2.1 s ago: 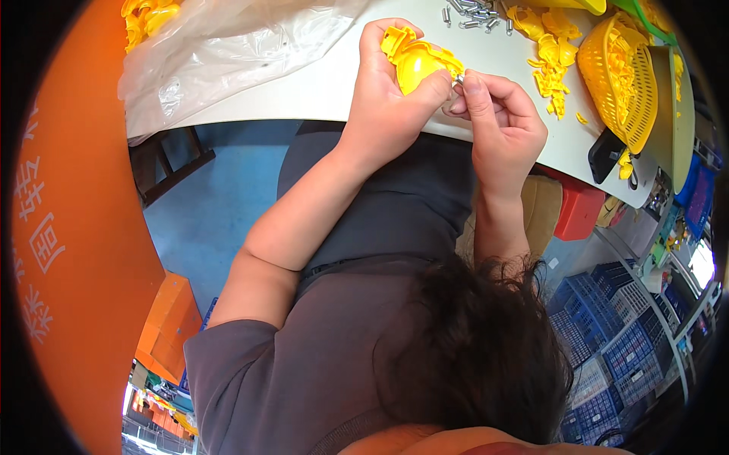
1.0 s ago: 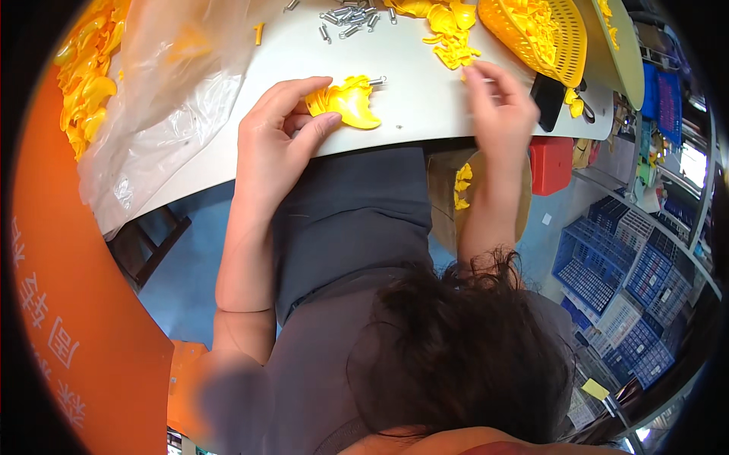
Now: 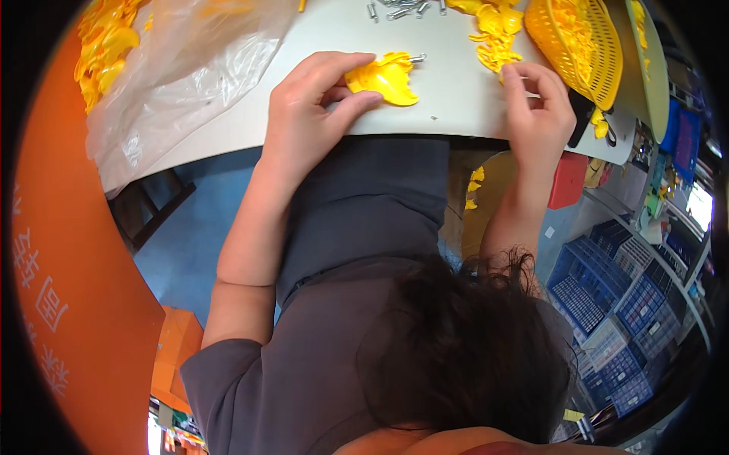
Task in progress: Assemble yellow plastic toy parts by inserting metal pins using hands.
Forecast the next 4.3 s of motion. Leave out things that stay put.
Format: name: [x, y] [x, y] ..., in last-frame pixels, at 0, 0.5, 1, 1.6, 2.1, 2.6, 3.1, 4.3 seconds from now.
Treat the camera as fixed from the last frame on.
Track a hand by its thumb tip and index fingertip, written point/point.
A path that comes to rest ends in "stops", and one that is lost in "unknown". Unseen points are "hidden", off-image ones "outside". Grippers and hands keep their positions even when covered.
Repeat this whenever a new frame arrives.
silver metal pin: [417, 58] [408, 48] [413, 50] [419, 60] [417, 76] [421, 80] hidden hidden
small thin yellow plastic piece: [501, 76] [406, 67] [410, 73] hidden hidden [389, 49] stops
curved yellow plastic panel: [489, 19] [489, 19] [489, 19] [489, 19] [490, 20] [426, 35] [395, 62] [395, 66]
right hand: [501, 71]/[506, 68] [412, 76]/[419, 76] [427, 84]/[428, 74] [457, 77]/[454, 55] [492, 19]/[506, 13] [447, 39]/[451, 32] [408, 65]/[417, 65] [396, 70]/[386, 58]

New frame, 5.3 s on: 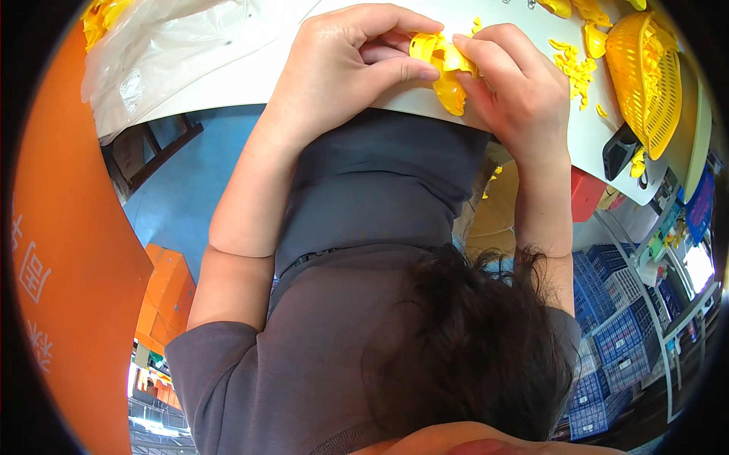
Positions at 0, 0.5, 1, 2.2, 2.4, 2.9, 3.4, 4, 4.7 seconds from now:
yellow plastic toy half-shell: [442, 77] [444, 78] [448, 94] [437, 55] [440, 56] [446, 58] [446, 58] [445, 62] [443, 64]
silver metal pin: hidden [494, 73] hidden [475, 35] [476, 34] [482, 38] [482, 36] [483, 41] [487, 45]
curved yellow plastic panel: [458, 58] [464, 63] [467, 79] [449, 31] [452, 31] [457, 32] [455, 31] [455, 37] [457, 40]
yellow molded toy figure half: hidden hidden hidden hidden hidden [643, 69] [637, 68] [678, 112] [502, 91]
left hand: [418, 67]/[429, 29] [415, 74]/[427, 37] [414, 88]/[432, 59] [418, 63]/[413, 25] [418, 64]/[415, 29] [424, 66]/[423, 27] [423, 65]/[422, 26] [427, 67]/[425, 29] [430, 68]/[427, 29]
right hand: [462, 71]/[456, 42] [485, 80]/[488, 40] [488, 89]/[492, 76] [649, 83]/[660, 85] [631, 75]/[646, 77] [644, 72]/[651, 76] [627, 63]/[627, 58] [676, 112]/[674, 109] [502, 128]/[523, 72]

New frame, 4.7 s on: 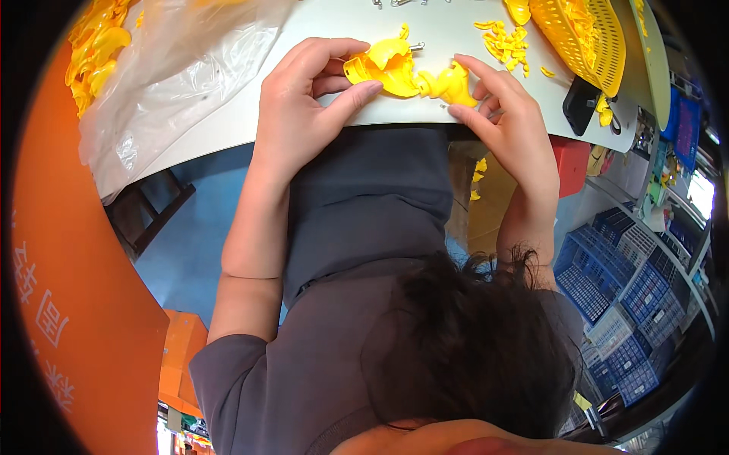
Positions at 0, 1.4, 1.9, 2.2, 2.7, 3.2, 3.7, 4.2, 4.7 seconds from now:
yellow plastic toy half-shell: [385, 75] [388, 72] [399, 82] [395, 87] [393, 79] [398, 94] [420, 91] [427, 92] [433, 90]
silver metal pin: [417, 47] hidden [421, 28] [405, 34] [396, 53] [409, 69] [442, 82] [449, 83] [461, 82]
curved yellow plastic panel: [388, 50] [394, 37] [405, 39] [412, 41] [426, 44] [435, 47] [449, 50] [451, 54] [459, 57]
yellow molded toy figure half: [449, 84] [394, 63] [408, 71] [413, 78] [413, 86] [420, 100] [445, 106] [448, 107] [454, 108]
left hand: [375, 81]/[364, 49] [381, 89]/[381, 47] [393, 122]/[366, 75] [404, 69]/[401, 30] [380, 76]/[403, 43] [374, 87]/[414, 55] [428, 106]/[439, 62] [435, 102]/[447, 63] [442, 106]/[442, 63]
right hand: [459, 118]/[462, 61] [407, 89]/[402, 35] [436, 73]/[417, 44] [429, 81]/[415, 39] [404, 116]/[428, 45] [402, 129]/[429, 60] [414, 131]/[458, 48] [420, 133]/[457, 35] [419, 133]/[466, 35]

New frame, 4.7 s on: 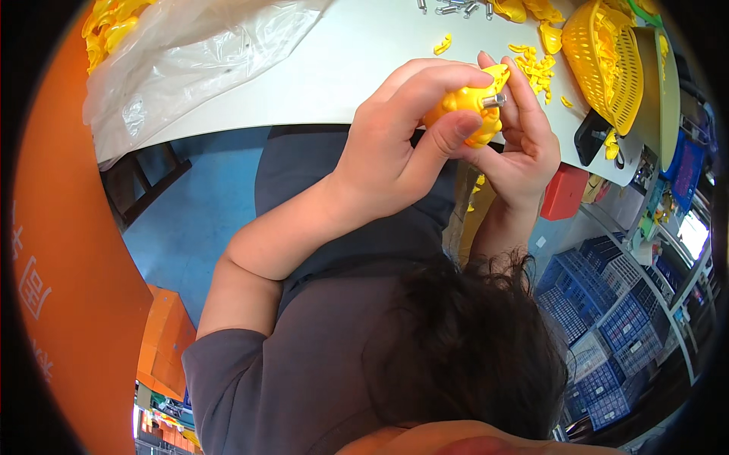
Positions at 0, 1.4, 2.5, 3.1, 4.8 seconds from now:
yellow plastic toy half-shell: [465, 105] [468, 113] [471, 110] [448, 101] [480, 74]
silver metal pin: [493, 101] [500, 115] [504, 112] [453, 98] [515, 39]
curved yellow plastic panel: [496, 77] [487, 74] [496, 75] [478, 77] hidden
yellow molded toy figure half: [483, 125] [490, 131] [494, 127] [454, 118] [491, 84]
left hand: [476, 123]/[480, 81] [475, 132]/[483, 86] [477, 128]/[490, 85] [471, 128]/[460, 71] [503, 126]/[503, 27]
right hand: [442, 144]/[503, 56] [448, 144]/[491, 65] [469, 151]/[520, 76] [455, 121]/[485, 53] [517, 69]/[496, 46]

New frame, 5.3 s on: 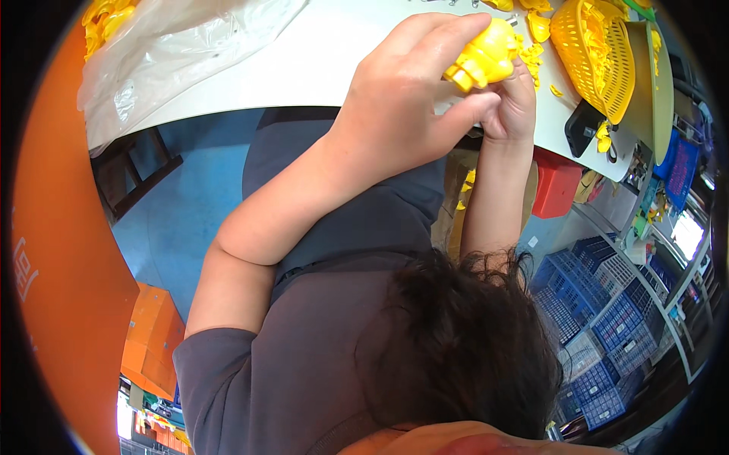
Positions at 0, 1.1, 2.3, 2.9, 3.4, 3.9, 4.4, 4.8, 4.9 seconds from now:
silver metal pin: [511, 20] [524, 82] hidden hidden hidden hidden hidden hidden hidden
yellow molded toy figure half: [493, 67] [479, 84] hidden hidden hidden hidden hidden hidden hidden
yellow plastic toy half-shell: hidden hidden hidden hidden [357, 24] [365, 38] [375, 44] [383, 49] [383, 51]
silver metal pin: hidden hidden hidden hidden [440, 1] [419, 45] [409, 42] stops
left hand: [492, 92]/[495, 8] [460, 105]/[462, 11] outside unknown
right hand: [515, 57]/[486, 33] [464, 104]/[492, 34] unknown

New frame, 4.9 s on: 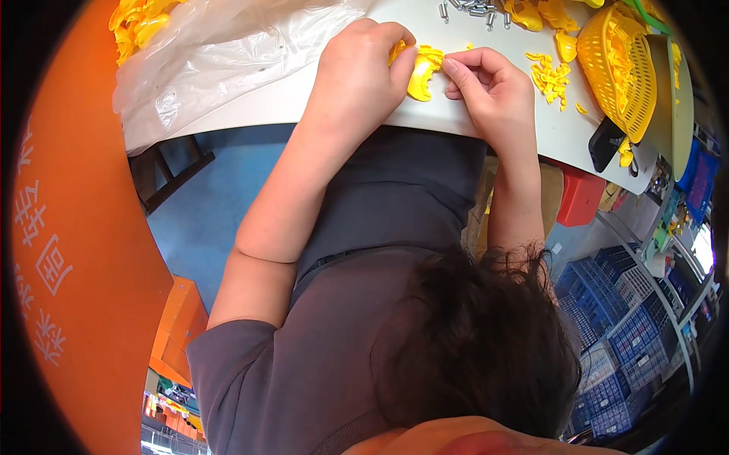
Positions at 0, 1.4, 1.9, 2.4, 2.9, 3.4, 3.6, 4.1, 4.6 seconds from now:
yellow plastic toy half-shell: [420, 71] [441, 92] [413, 78] [415, 77] [436, 85] stops
silver metal pin: [444, 60] [469, 77] [442, 84] [446, 88] hidden hidden hidden hidden hidden
curved yellow plastic panel: [566, 47] [566, 47] [559, 43] [472, 51] [455, 71] stops
left hand: [406, 50]/[403, 40] [427, 70]/[448, 61] [410, 60]/[412, 23] [393, 51]/[397, 33] [425, 83]/[432, 56] [424, 85]/[429, 54] [423, 81]/[431, 52] stops
right hand: [447, 63]/[445, 59] [474, 79]/[467, 73] [564, 47]/[572, 62] [507, 51]/[515, 47] [454, 69]/[454, 55] [460, 73]/[457, 61] [462, 74]/[461, 62] [463, 72]/[464, 60] [456, 76]/[460, 63]

